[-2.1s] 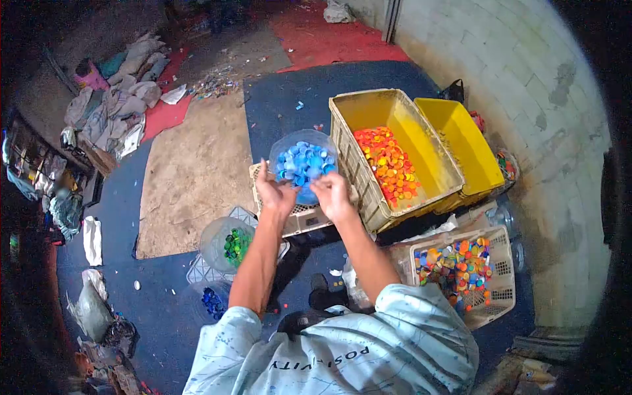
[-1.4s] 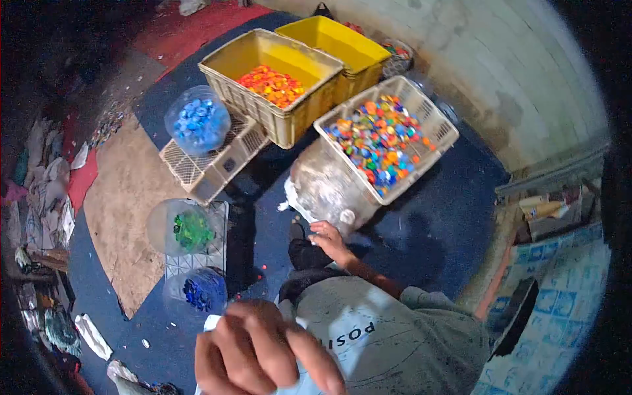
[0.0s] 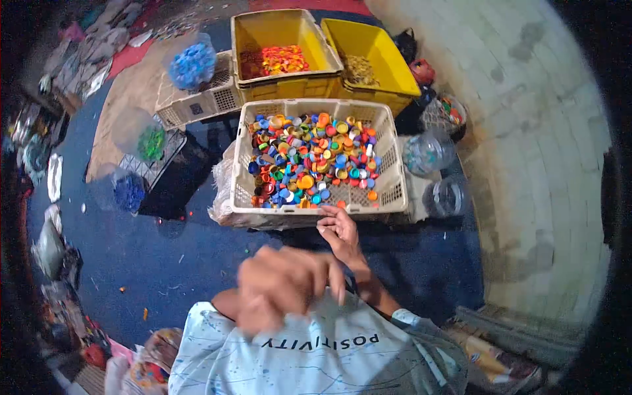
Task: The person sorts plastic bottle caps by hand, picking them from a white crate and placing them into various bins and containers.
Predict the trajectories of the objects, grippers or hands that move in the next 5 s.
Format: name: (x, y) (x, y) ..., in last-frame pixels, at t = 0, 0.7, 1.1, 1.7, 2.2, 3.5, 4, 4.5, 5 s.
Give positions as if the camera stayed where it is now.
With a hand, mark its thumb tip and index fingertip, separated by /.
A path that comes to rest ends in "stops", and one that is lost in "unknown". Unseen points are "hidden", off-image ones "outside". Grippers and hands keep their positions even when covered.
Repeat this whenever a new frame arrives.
bunch of dark blue bottle caps: hidden hidden hidden (255, 159) (255, 162) hidden (304, 155) (304, 158) (295, 169)
left hand: (267, 319)/(296, 318) (299, 191)/(299, 196) (275, 178)/(268, 181) (261, 166)/(249, 163) (259, 168)/(251, 167) (297, 152)/(298, 155) (322, 148)/(310, 148) (300, 153)/(304, 150) (287, 157)/(294, 154)
right hand: (319, 228)/(323, 208) (296, 163)/(291, 153) (282, 160)/(273, 152) (336, 143)/(333, 139) (341, 141)/(334, 137) (313, 140)/(312, 125) (331, 154)/(334, 140) (324, 132)/(328, 126) (313, 120)/(321, 117)

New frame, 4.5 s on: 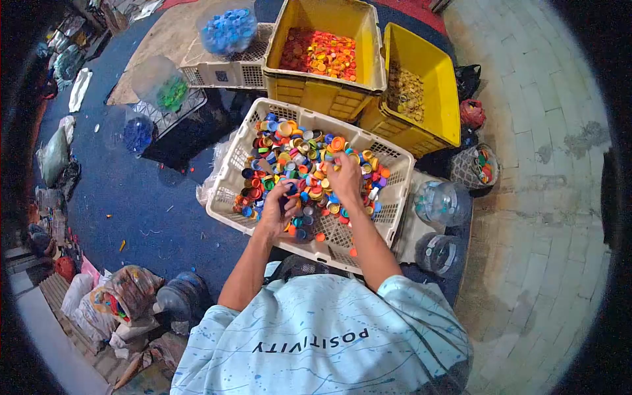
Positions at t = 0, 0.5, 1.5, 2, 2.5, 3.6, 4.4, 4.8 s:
bunch of dark blue bottle caps: (289, 192) (276, 200) (284, 234) (304, 226) (268, 271) (154, 306) (82, 167) hidden
bunch of dark blue bottle caps: hidden hidden hidden (355, 184) (294, 237) (161, 287) (89, 154) hidden
left hand: (287, 185)/(295, 182) (272, 185)/(283, 181) (279, 221)/(285, 211) (295, 214)/(305, 200) (251, 260)/(259, 246) (144, 304)/(145, 296) (74, 171)/(79, 159) (30, 157)/(34, 149)
right hand: (328, 164)/(335, 158) (324, 142)/(335, 141) (330, 151)/(335, 154) (362, 169)/(350, 170) (295, 223)/(279, 221) (155, 283)/(154, 278) (88, 149)/(88, 149) (114, 136)/(121, 132)

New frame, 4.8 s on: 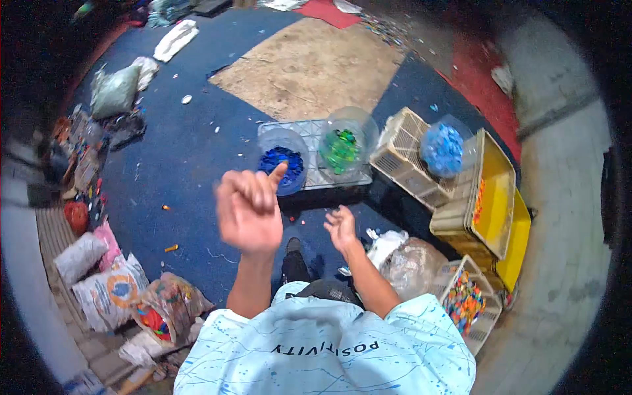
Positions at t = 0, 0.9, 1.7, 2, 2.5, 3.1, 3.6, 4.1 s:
left hand: (211, 197)/(243, 191) outside (497, 378)/(495, 375) (470, 324)/(465, 328) (467, 317)/(465, 313) (457, 315)/(456, 310) (464, 308)/(470, 304) (463, 307)/(468, 302)
right hand: (336, 212)/(337, 206) (416, 364)/(424, 348) (464, 345)/(467, 341) (475, 318)/(479, 315) (472, 308)/(483, 300) (480, 325)/(476, 321) (479, 329)/(478, 326) (472, 318)/(470, 316)

